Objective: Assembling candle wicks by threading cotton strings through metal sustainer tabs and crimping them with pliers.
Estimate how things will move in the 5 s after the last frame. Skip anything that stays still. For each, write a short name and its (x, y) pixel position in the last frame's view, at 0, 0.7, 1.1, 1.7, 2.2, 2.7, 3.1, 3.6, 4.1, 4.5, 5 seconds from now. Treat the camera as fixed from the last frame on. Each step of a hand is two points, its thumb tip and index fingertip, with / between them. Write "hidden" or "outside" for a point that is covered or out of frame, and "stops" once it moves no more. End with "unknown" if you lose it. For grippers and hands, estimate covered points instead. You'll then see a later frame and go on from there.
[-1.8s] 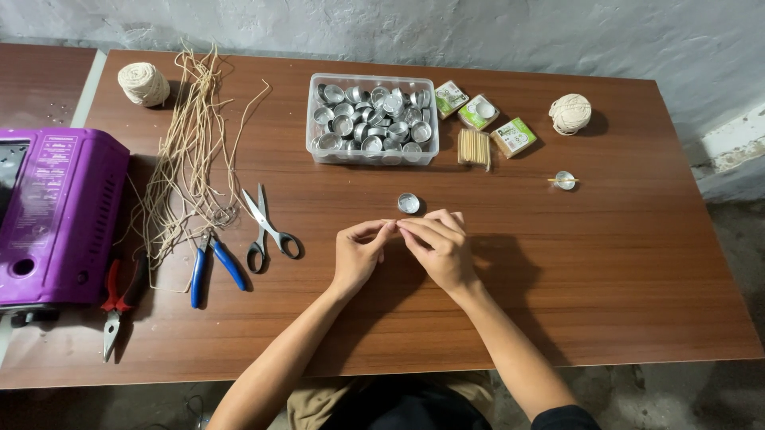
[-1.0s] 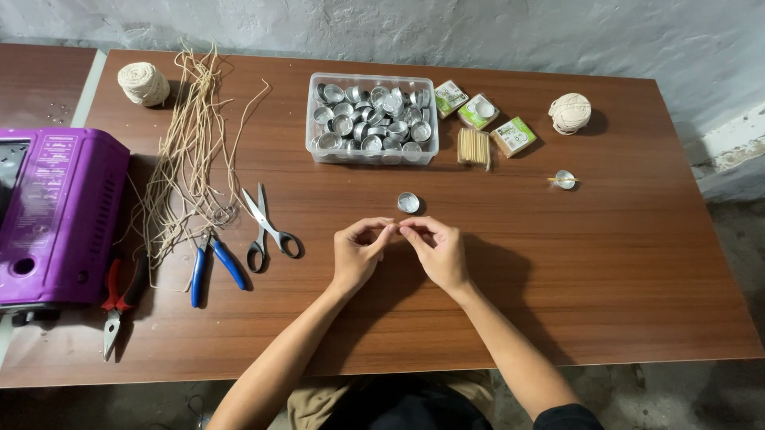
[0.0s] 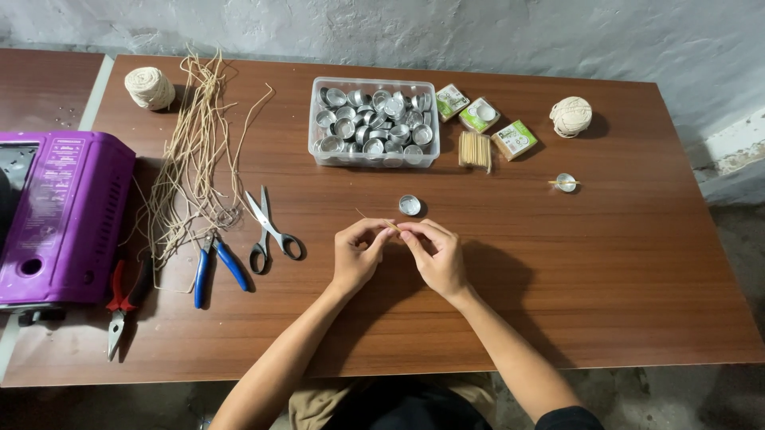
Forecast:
pair of wooden toothpicks: (398, 228) (397, 230) (399, 229) (402, 226) (403, 228) (403, 235) (403, 245) (396, 260) (401, 240) (402, 230) (401, 242)
left hand: (392, 229)/(392, 228) (393, 229)/(392, 230) (397, 230)/(396, 230) (395, 231)/(394, 222) (394, 231)/(393, 222) (394, 234)/(392, 226) (402, 241)/(397, 229) (396, 250)/(392, 225) (397, 244)/(389, 239) (396, 238)/(385, 233) (392, 234)/(376, 230)
right hand: (402, 232)/(396, 228) (404, 232)/(394, 228) (403, 231)/(397, 228) (406, 228)/(402, 227) (404, 229)/(396, 229) (402, 236)/(398, 246) (398, 246)/(399, 252) (402, 262)/(402, 263) (405, 241)/(400, 238) (404, 231)/(399, 226) (401, 239)/(396, 245)

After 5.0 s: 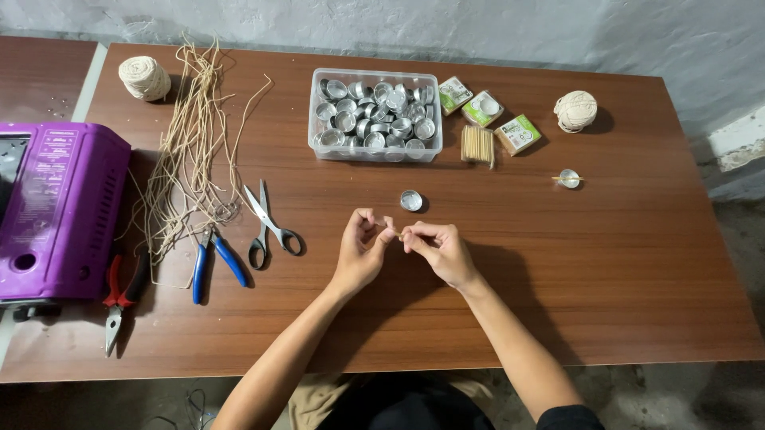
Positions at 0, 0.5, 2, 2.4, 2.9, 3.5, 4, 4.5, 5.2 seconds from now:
pair of wooden toothpicks: (403, 238) (399, 254) (401, 244) (397, 255) (406, 232) (406, 229) (402, 253) (401, 254) (405, 235)
left hand: (393, 230)/(377, 225) (404, 245)/(384, 226) (399, 233)/(373, 224) (408, 250)/(382, 233) (399, 237)/(379, 241) (399, 229)/(369, 225) (408, 241)/(375, 228) (405, 246)/(374, 233) (394, 239)/(375, 249)
right hand: (402, 234)/(397, 241) (405, 257)/(411, 267) (401, 244)/(404, 261) (405, 257)/(417, 266) (405, 233)/(399, 226) (410, 230)/(403, 232) (403, 253)/(407, 266) (407, 258)/(414, 268) (408, 238)/(402, 229)

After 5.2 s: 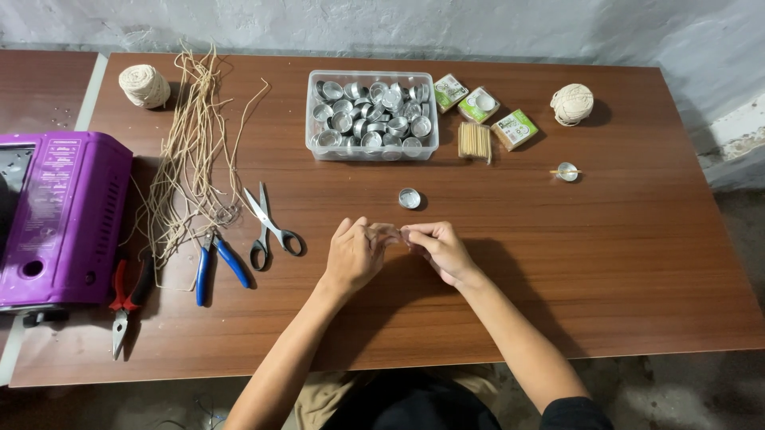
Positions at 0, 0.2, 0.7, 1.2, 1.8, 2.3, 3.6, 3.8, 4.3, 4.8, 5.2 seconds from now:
left hand: (392, 237)/(373, 247) (394, 233)/(371, 244) (379, 217)/(368, 202) (392, 226)/(389, 223) (393, 229)/(388, 229) (394, 228)/(388, 231) (397, 232)/(391, 234) (400, 233)/(393, 234) (400, 231)/(394, 233) (399, 232)/(392, 235) (396, 228)/(387, 229)

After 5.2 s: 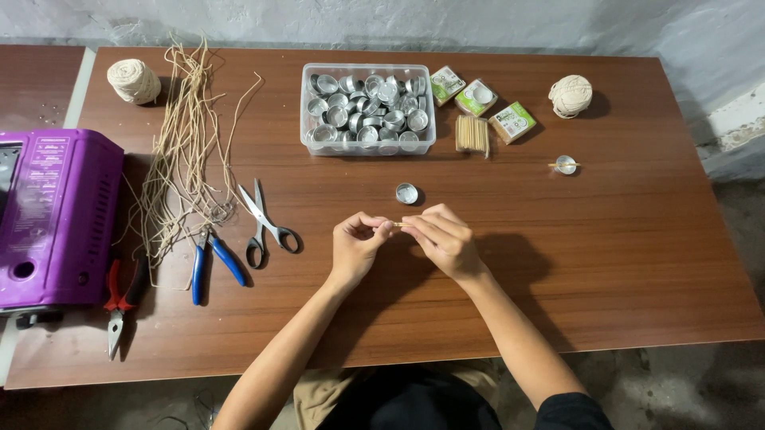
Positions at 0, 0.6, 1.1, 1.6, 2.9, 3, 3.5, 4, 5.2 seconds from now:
black-handled scissors: (262, 220) (262, 220) (262, 220) (262, 220) (259, 226) (267, 228) (311, 214) (311, 215) (306, 225)
long waxed wick string: (229, 141) (229, 141) (229, 141) (229, 141) (226, 160) (222, 161) (220, 159) (214, 156) (229, 158)
left hand: (393, 224)/(385, 225) (389, 222)/(381, 221) (385, 217)/(379, 218) (378, 217)/(371, 209) (241, 208)/(231, 202) (236, 206)/(231, 201) (255, 212)/(251, 205) (259, 210)/(253, 203) (274, 197)/(277, 200)
right hand: (405, 225)/(403, 221) (403, 222)/(401, 221) (402, 223)/(401, 215) (403, 222)/(402, 216) (279, 250)/(284, 225) (292, 248)/(299, 230) (331, 222)/(331, 207) (318, 243)/(331, 212) (310, 242)/(309, 244)

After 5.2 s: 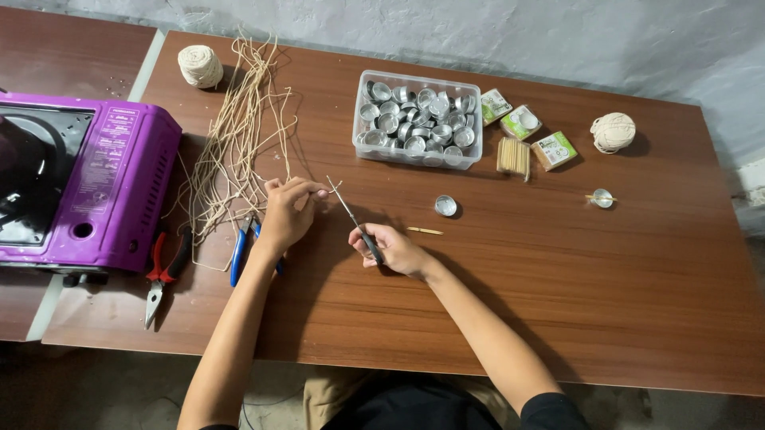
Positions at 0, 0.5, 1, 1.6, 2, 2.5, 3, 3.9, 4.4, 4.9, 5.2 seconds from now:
black-handled scissors: (355, 222) (352, 228) (350, 230) (371, 222) (375, 215) (282, 203) (242, 214) (251, 212) stops
pair of wooden toothpicks: (424, 231) (424, 231) (424, 231) (424, 231) (424, 231) (424, 231) (424, 231) (429, 229) (440, 229) stops
long waxed wick string: (285, 149) (282, 152) (282, 154) (267, 150) (267, 142) stops
short wick piece: hidden hidden hidden (335, 207) (335, 207) (335, 207) (332, 210) (463, 224) (462, 221) hidden hidden
left hand: (323, 192)/(326, 195) (320, 197)/(325, 199) (321, 199)/(328, 199) (272, 204)/(281, 207) (359, 241)/(356, 233) (258, 220)/(265, 216) (221, 221)/(219, 222) (416, 229)/(415, 222) (419, 235)/(413, 224) (421, 234)/(412, 225) (428, 230)/(425, 223)
right hand: (354, 239)/(351, 242) (351, 256)/(350, 250) (347, 255)/(351, 257) (372, 252)/(383, 246) (372, 243)/(374, 240) (372, 233)/(369, 216) (337, 215)/(338, 208) (467, 227)/(468, 215) (462, 230)/(459, 219) (451, 235)/(449, 230) (455, 234)/(452, 228)

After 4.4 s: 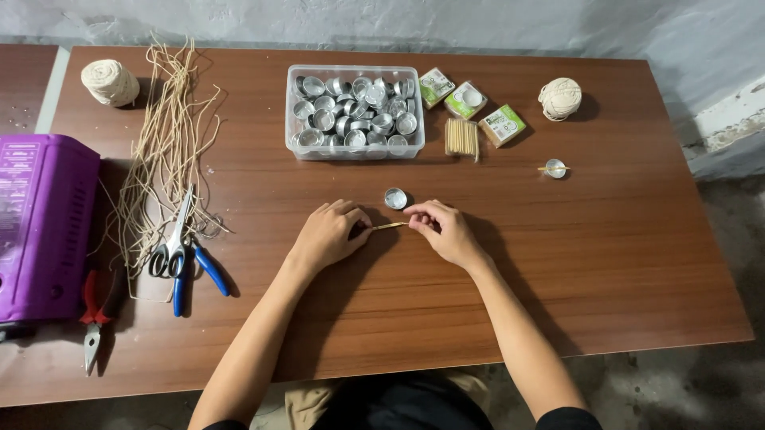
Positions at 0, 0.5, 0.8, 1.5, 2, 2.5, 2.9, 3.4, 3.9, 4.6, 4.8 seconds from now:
pair of wooden toothpicks: (388, 226) (387, 228) (390, 225) (399, 211) (398, 213) (402, 214) (402, 218) (405, 222) (408, 226) (402, 226) (398, 225)
left hand: (369, 234)/(362, 224) (371, 233)/(362, 225) (376, 229)/(372, 222) (385, 225)/(381, 220) (380, 225)/(375, 220) (379, 225)/(375, 218) (377, 225)/(373, 219) (381, 226)/(377, 221) stops
right hand: (411, 224)/(407, 213) (400, 231)/(397, 226) (404, 229)/(400, 224) (420, 207)/(414, 198) (415, 212)/(409, 203) (411, 216)/(408, 204) (410, 218)/(410, 211) (409, 223)/(424, 211) (400, 228)/(411, 208) (398, 227)/(396, 225) (398, 226)/(395, 224)

